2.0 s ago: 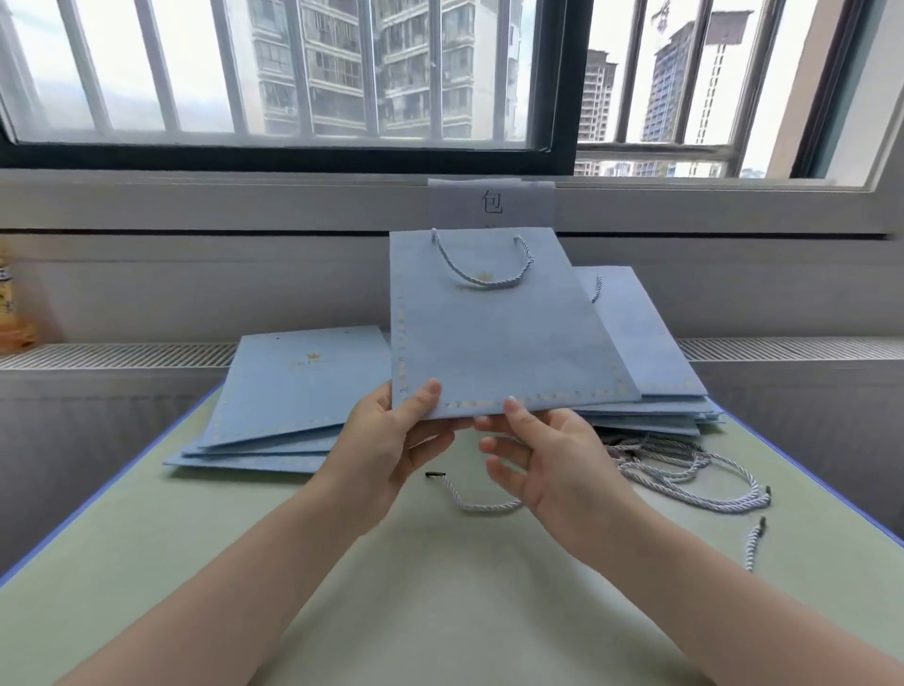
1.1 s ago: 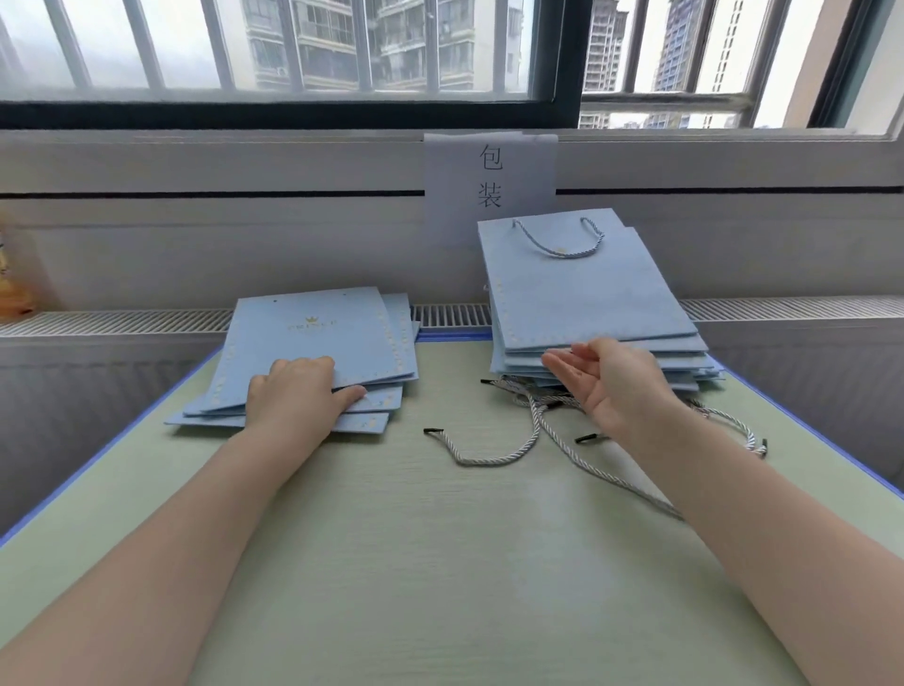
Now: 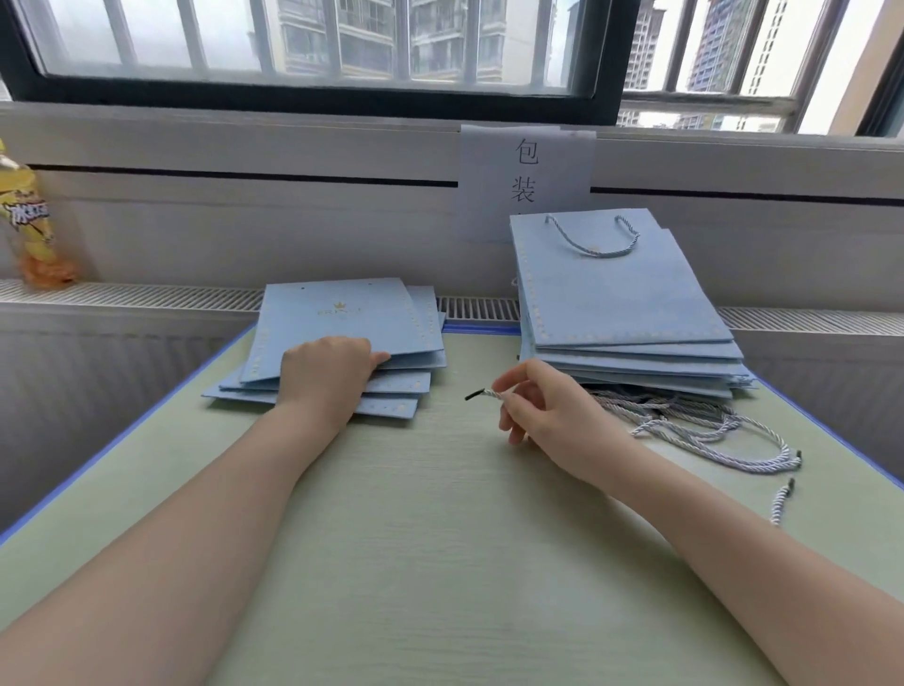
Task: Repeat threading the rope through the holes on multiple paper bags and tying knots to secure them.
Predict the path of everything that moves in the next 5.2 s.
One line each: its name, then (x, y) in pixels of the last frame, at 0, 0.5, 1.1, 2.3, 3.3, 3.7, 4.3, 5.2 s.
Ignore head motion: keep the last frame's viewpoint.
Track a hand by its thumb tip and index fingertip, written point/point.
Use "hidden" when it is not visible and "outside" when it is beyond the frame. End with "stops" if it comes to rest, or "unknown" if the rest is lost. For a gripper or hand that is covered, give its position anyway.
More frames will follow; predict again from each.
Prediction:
light blue PRINCE paper bag: (339, 325) (448, 279) (466, 396) (496, 608) (493, 602) (490, 600) (515, 605) (521, 634)
silver twisted rope with black tips: (497, 395) (544, 391) hidden (512, 424) (530, 408) (525, 415) (542, 400) (529, 420)
left hand: (382, 343)/(355, 357) (429, 240)/(398, 286) (355, 283)/(321, 263) (490, 422)/(477, 429) (487, 413)/(480, 421) (461, 409)/(454, 418) (447, 435)/(487, 428) (459, 446)/(471, 463)
right hand: (505, 393)/(492, 393) (532, 334)/(495, 360) (582, 385)/(540, 372) (496, 414)/(493, 416) (506, 408)/(487, 409) (481, 414)/(474, 417) (477, 408)/(486, 402) (478, 442)/(492, 445)

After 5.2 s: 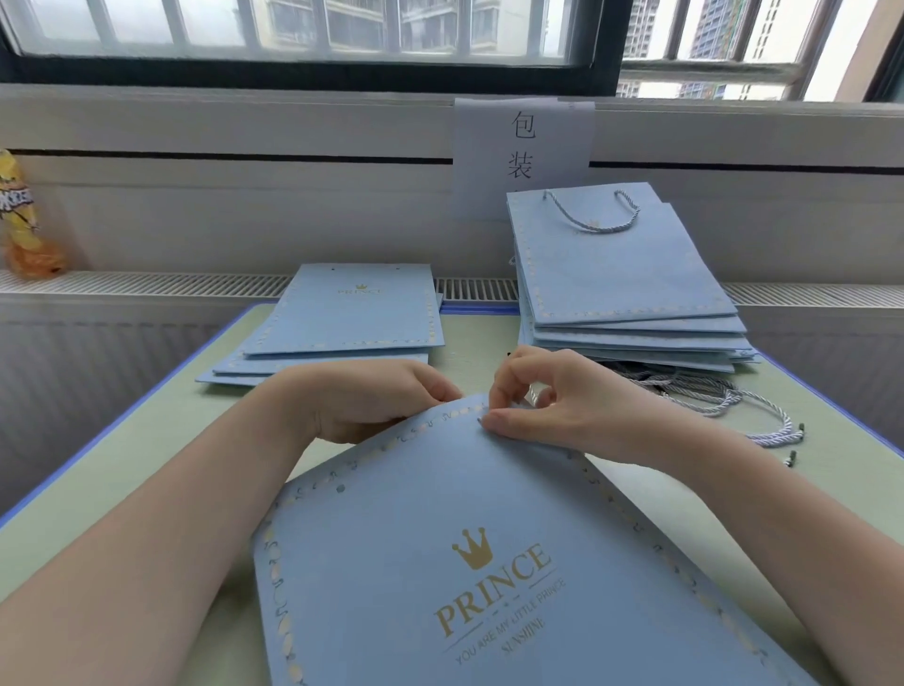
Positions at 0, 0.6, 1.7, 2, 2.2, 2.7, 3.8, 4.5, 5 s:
light blue PRINCE paper bag: (523, 608) (525, 552) (485, 548) (504, 539) (547, 538) (587, 583) (593, 575) stops
silver twisted rope with black tips: (528, 397) (558, 331) (557, 309) (576, 315) (551, 342) hidden (506, 364) (501, 385) (505, 376)
left hand: (457, 425)/(471, 442) (447, 398)/(447, 394) (395, 407)/(368, 401) (401, 411)/(382, 386) (461, 380)/(462, 371) (481, 391)/(489, 398) (486, 369)/(496, 380) (472, 380)/(491, 381) (474, 369)/(493, 375)
right hand: (477, 419)/(491, 422) (563, 311)/(564, 318) (628, 245)/(610, 225) (660, 223)/(623, 219) (595, 267)/(559, 258) (518, 364)/(498, 368) (491, 380)/(481, 364) (498, 381)/(490, 380) (488, 387)/(480, 382)

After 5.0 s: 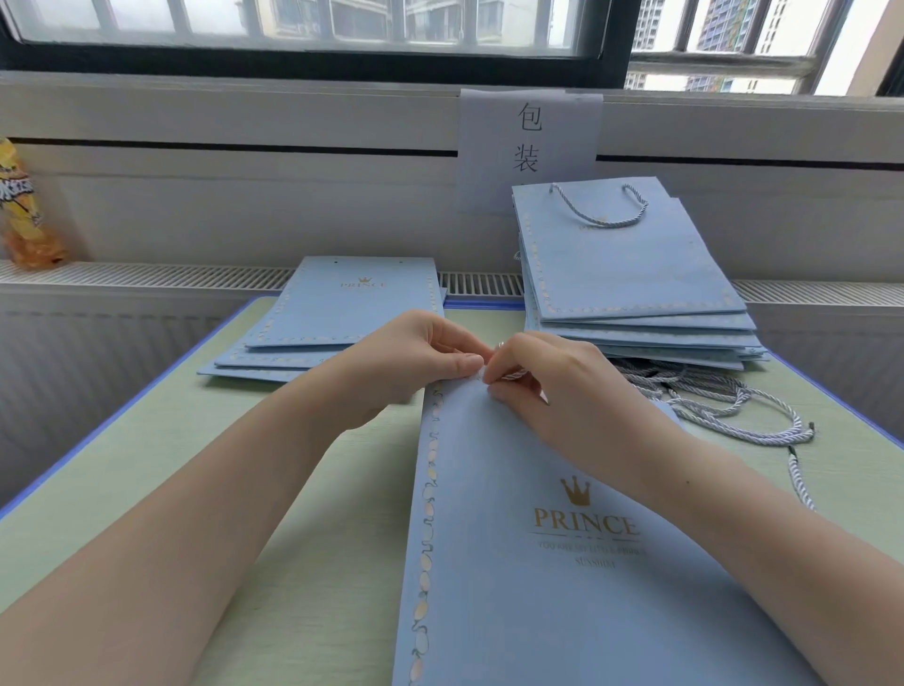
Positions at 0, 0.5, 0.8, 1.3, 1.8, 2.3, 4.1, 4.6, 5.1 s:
light blue PRINCE paper bag: (593, 573) (593, 564) (597, 573) (597, 578) (584, 565) (569, 565) (583, 285) (489, 441) (541, 487)
silver twisted rope with black tips: (511, 372) (538, 360) (539, 372) (530, 367) (528, 310) (501, 392) (427, 315) hidden hidden
left hand: (480, 365)/(499, 370) (484, 341)/(503, 346) (488, 337)/(498, 378) (500, 346)/(501, 394) (479, 325)/(464, 378) (506, 403)/(485, 396) (387, 237)/(380, 223) unknown
right hand: (494, 383)/(485, 378) (490, 377)/(503, 351) (487, 383)/(500, 373) (483, 388)/(485, 363) (541, 296)/(515, 313) (559, 408)/(566, 387) unknown

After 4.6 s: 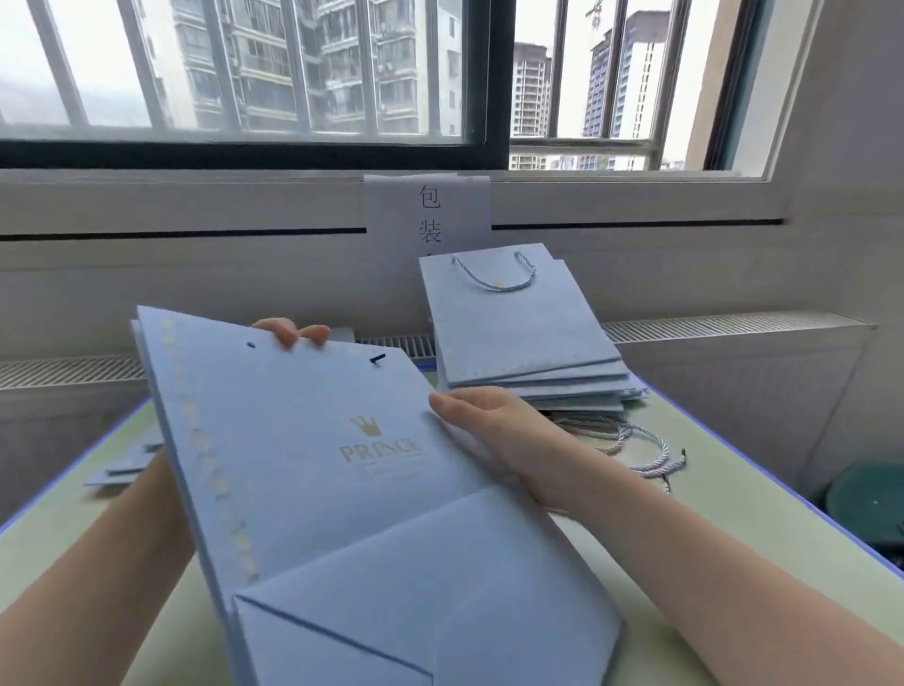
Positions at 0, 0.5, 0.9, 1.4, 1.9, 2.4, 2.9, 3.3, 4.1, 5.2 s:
light blue PRINCE paper bag: (395, 516) (454, 553) (495, 577) (489, 576) (510, 589) (515, 582) (506, 588) (495, 595) (494, 606) (484, 626)
silver twisted rope with black tips: hidden hidden (486, 343) (468, 345) (447, 409) (539, 431) (554, 477) (455, 466) (454, 484) (564, 606)
right hand: (428, 399)/(412, 427) (486, 386)/(485, 419) (499, 345)/(481, 324) (445, 322)/(445, 335) (457, 335)/(417, 331) (462, 357)/(446, 366) (448, 361)/(399, 359) (417, 366)/(382, 368) (408, 396)/(387, 402) (398, 404)/(399, 417)

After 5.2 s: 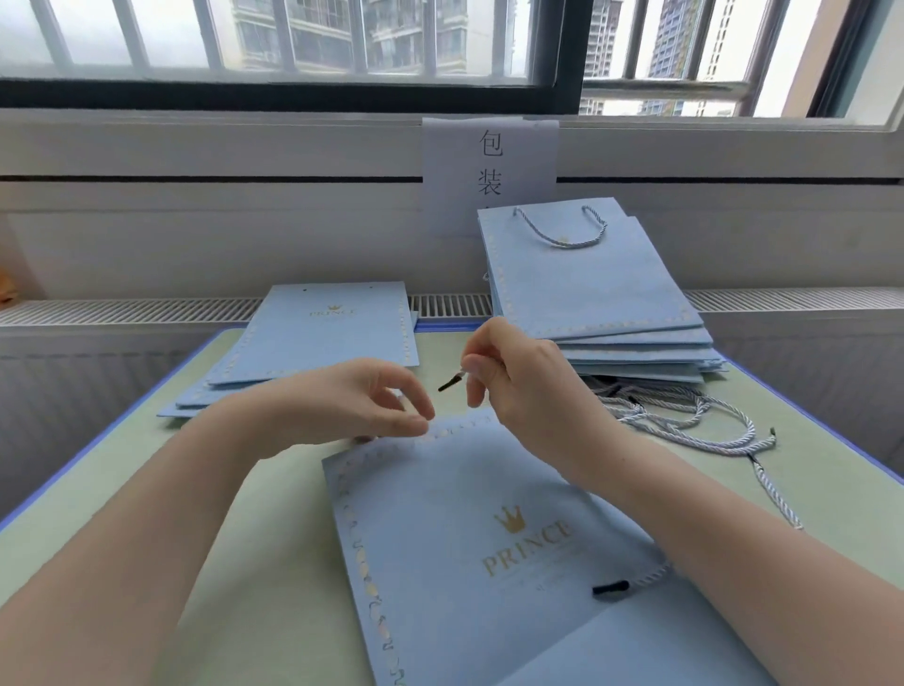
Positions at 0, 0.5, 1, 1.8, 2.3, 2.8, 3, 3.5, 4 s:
light blue PRINCE paper bag: (551, 587) (566, 563) (567, 564) (566, 578) (561, 587) (562, 592) (566, 592) (568, 579) (546, 613)
silver twisted rope with black tips: (643, 577) (485, 376) (476, 384) (482, 382) (481, 390) (572, 439) (564, 429) (503, 277) (461, 441)
left hand: (438, 428)/(436, 432) (427, 382)/(445, 383) (428, 374)/(446, 378) (410, 409)/(424, 421) (406, 438)/(421, 441) (413, 434)/(407, 435) (411, 418)/(409, 427) (455, 426)/(469, 428) (409, 471)/(420, 449)
right hand: (466, 355)/(467, 369) (440, 375)/(438, 386) (428, 383)/(431, 397) (419, 395)/(428, 384) (428, 403)/(431, 396) (444, 386)/(452, 421) (450, 385)/(458, 416) (515, 269)/(500, 266) (497, 383)/(498, 397)

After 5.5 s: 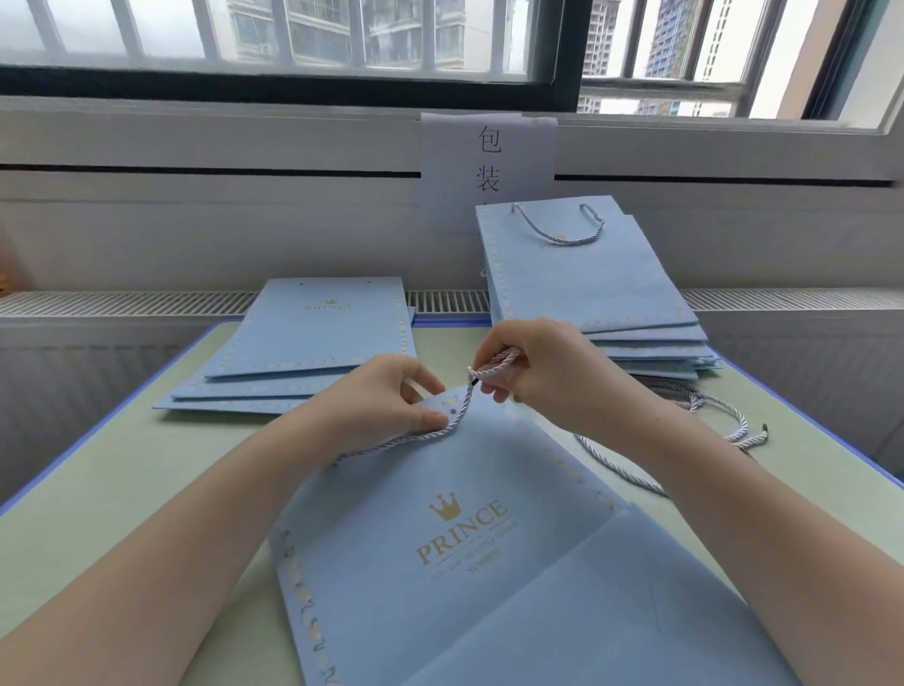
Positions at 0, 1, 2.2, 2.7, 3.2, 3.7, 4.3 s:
light blue PRINCE paper bag: (508, 573) (502, 584) (502, 580) (499, 583) (495, 592) (498, 578) (505, 549)
silver twisted rope with black tips: (455, 421) (444, 478) (444, 477) (439, 493) (435, 510) (475, 337) (496, 342)
left hand: (453, 413)/(450, 393) (444, 410)/(444, 412) (419, 402)/(444, 384) (418, 404)/(444, 382) (421, 430)/(436, 409) (421, 409)/(438, 402) (425, 361)/(418, 395)
right hand: (487, 369)/(477, 375) (452, 407)/(439, 408) (442, 390)/(437, 387) (440, 389)/(427, 384) (435, 395)/(424, 395) (496, 319)/(472, 315) (514, 317)/(486, 283)

